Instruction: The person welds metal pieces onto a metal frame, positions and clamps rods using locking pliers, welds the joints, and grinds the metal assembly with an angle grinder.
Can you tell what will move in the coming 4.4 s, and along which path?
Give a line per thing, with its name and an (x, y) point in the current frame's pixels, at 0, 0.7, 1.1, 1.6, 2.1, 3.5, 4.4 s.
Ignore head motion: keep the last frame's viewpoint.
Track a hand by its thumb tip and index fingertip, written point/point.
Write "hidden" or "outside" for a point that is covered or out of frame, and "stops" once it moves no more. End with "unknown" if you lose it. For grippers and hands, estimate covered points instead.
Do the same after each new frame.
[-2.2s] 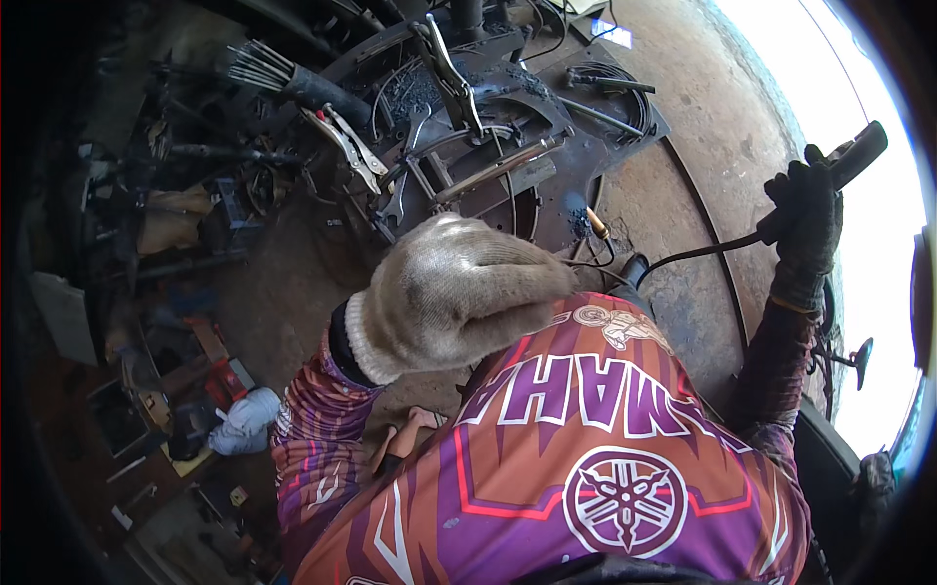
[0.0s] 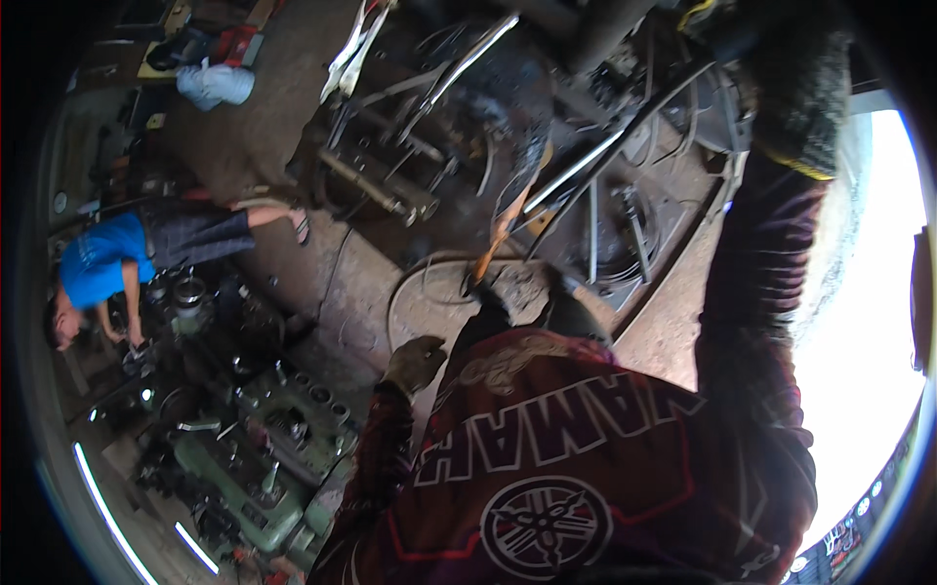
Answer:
black welding electrode holder: hidden outside (732, 14) (680, 45) stops
metal ball-peen hammer: (627, 205) (627, 205) (627, 205) (627, 205) (627, 205) (631, 231) (450, 186)
left hand: (443, 353)/(438, 341) (434, 363)/(433, 351) (405, 316)/(395, 299) (376, 195)/(304, 157) (382, 186)/(331, 142) (389, 187)/(335, 143) (390, 187)/(320, 147)

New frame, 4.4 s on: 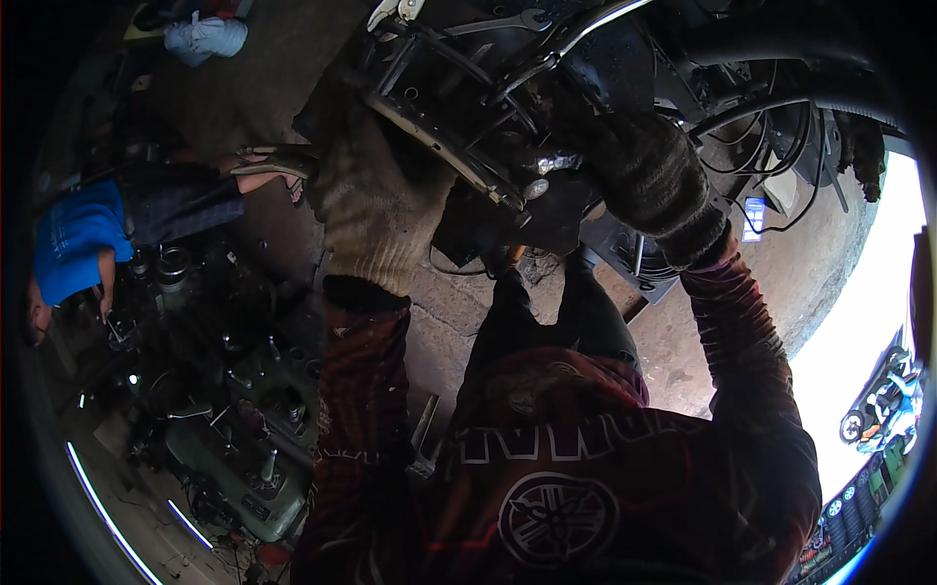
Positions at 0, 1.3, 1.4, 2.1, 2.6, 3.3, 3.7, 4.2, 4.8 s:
metal ball-peen hammer: (553, 165) (554, 158) (567, 162) (606, 214) (534, 166) (530, 148) (664, 250) (679, 216) hidden
left hand: (461, 152)/(361, 87) (460, 151)/(367, 87) (462, 151)/(369, 85) (452, 146)/(367, 85) (451, 150)/(370, 90) (451, 142)/(381, 88) (452, 146)/(374, 83) (438, 153)/(361, 93) (435, 146)/(339, 92)
right hand: (588, 161)/(566, 105) (592, 164)/(585, 108) (596, 171)/(593, 114) (602, 232)/(623, 180) (561, 179)/(561, 122) (561, 166)/(566, 116) (644, 255)/(656, 230) (668, 227)/(671, 227) (623, 202)/(624, 191)

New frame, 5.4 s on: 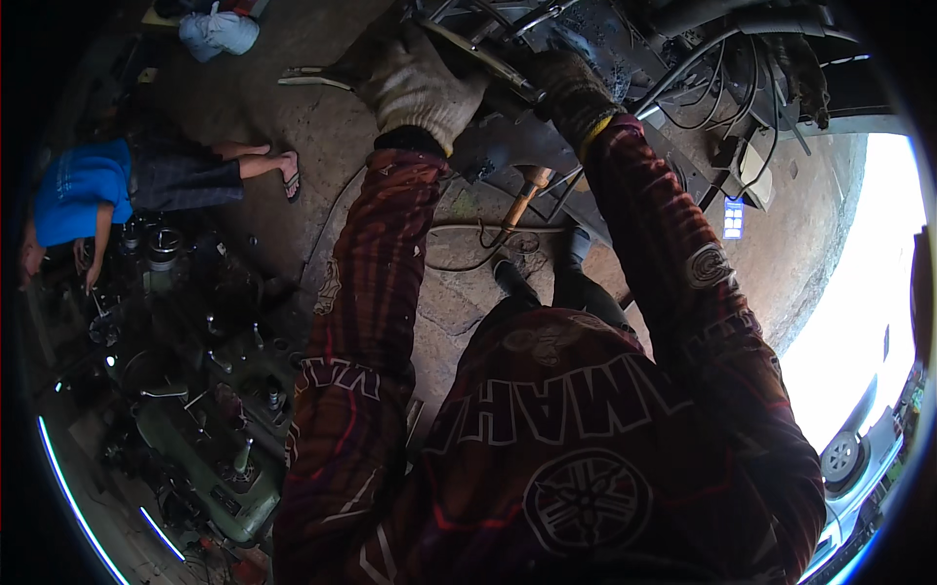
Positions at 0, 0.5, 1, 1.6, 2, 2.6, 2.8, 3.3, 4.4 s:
left hand: (474, 70)/(406, 22) (339, 141)/(309, 114) (448, 113)/(389, 70) (478, 78)/(408, 15) (473, 82)/(400, 23) (480, 70)/(408, 22) (480, 71)/(418, 25) (472, 78)/(427, 30) (477, 75)/(397, 26)
right hand: (507, 67)/(524, 59) (520, 61)/(537, 53) (529, 61)/(546, 53) (502, 68)/(517, 58) (492, 76)/(505, 64) (485, 85)/(495, 72) (541, 95)/(542, 95) (512, 53)/(518, 48) outside/(768, 4)

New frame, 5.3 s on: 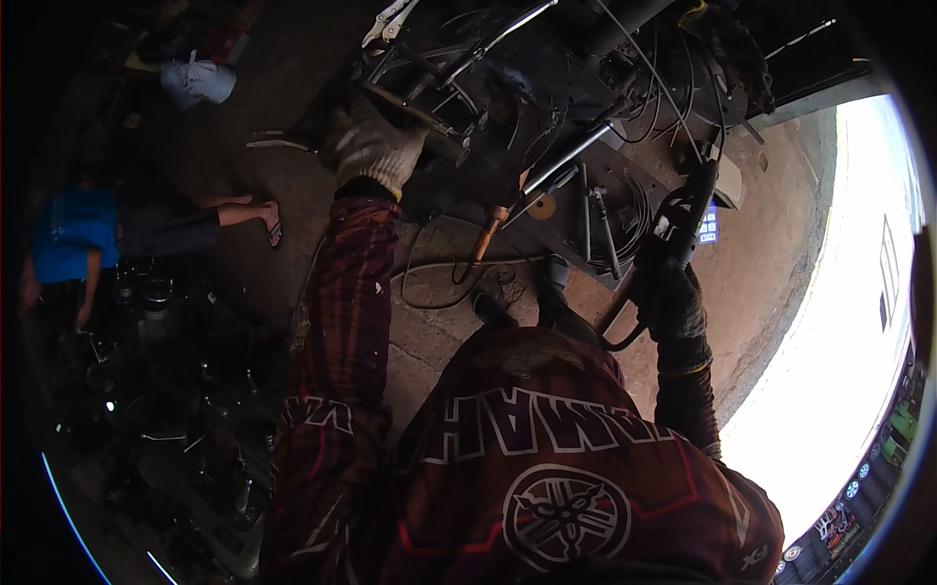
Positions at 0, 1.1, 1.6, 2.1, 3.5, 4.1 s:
black welding electrode holder: (685, 222) (662, 251) (654, 253) (650, 244) stops
left hand: (427, 115)/(347, 83) (422, 131)/(357, 90) (418, 130)/(392, 86) (417, 125)/(363, 84) (419, 120)/(352, 88) (425, 123)/(372, 87)
right hand: (675, 257)/(656, 240) (637, 302)/(639, 261) (619, 280)/(647, 232) (611, 263)/(650, 225) (605, 269)/(637, 226) (612, 261)/(631, 218)

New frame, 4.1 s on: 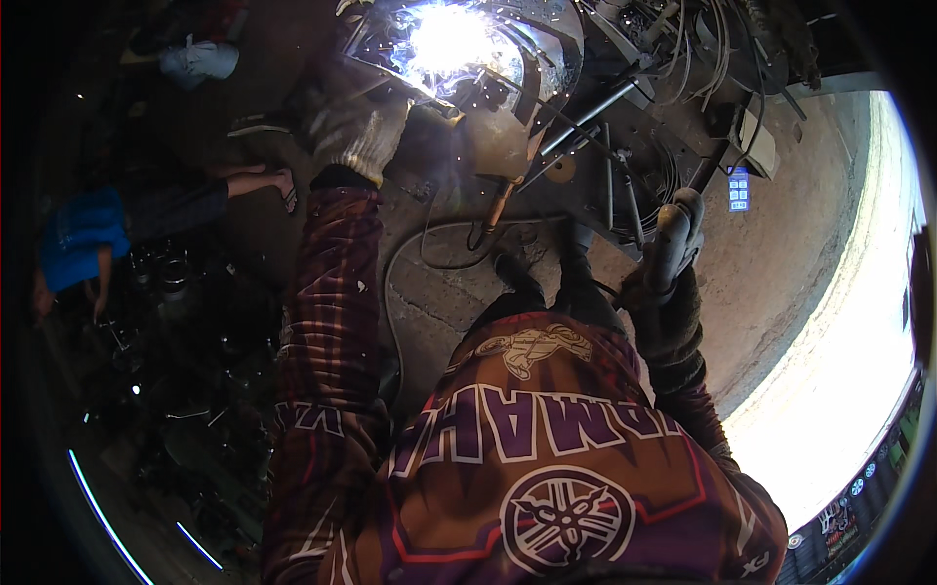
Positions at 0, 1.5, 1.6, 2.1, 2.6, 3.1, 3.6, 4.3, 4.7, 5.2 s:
left hand: (416, 89)/(354, 56) (402, 110)/(360, 61) (410, 97)/(356, 61) (411, 101)/(355, 55) (402, 90)/(345, 67) (387, 105)/(371, 73) (403, 93)/(399, 75) (406, 86)/(344, 59) (400, 87)/(351, 63) (416, 90)/(377, 56)
right hand: (629, 245)/(652, 200) (623, 248)/(661, 207) (621, 250)/(662, 207) (631, 256)/(666, 202) (649, 270)/(650, 201) (629, 269)/(664, 203) (617, 262)/(664, 200) (623, 249)/(644, 203) (641, 244)/(658, 193) (641, 286)/(653, 245)

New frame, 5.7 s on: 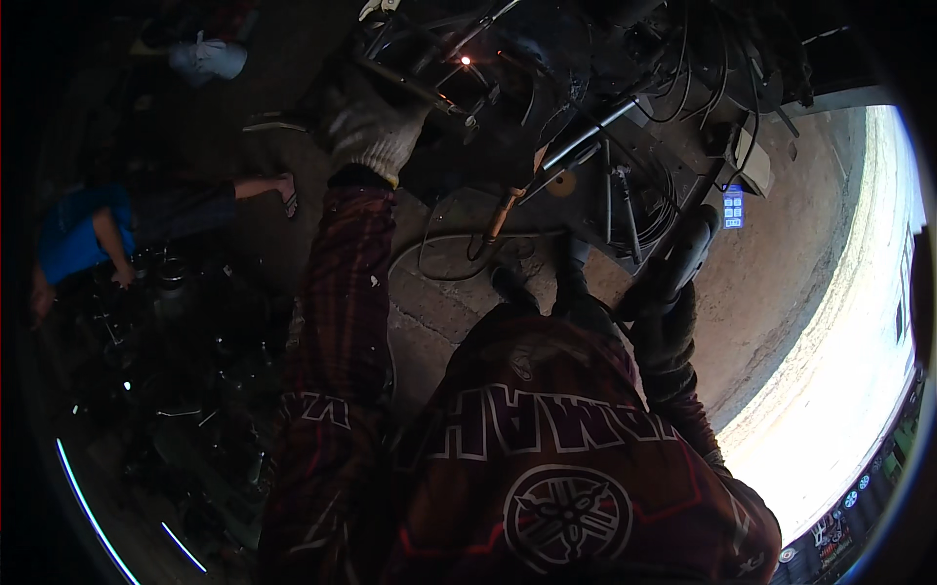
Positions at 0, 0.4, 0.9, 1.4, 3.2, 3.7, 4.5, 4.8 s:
black welding electrode holder: (679, 260) (670, 257) (682, 268) (707, 263) hidden hidden hidden hidden
left hand: (438, 91)/(357, 55) (425, 96)/(341, 56) (430, 87)/(340, 59) (430, 95)/(345, 63) (423, 97)/(341, 63) (421, 98)/(344, 68) (430, 91)/(332, 52) (426, 102)/(335, 64)
right hand: (649, 297)/(659, 255) (634, 302)/(647, 258) (644, 309)/(656, 263) (668, 307)/(679, 261) unknown

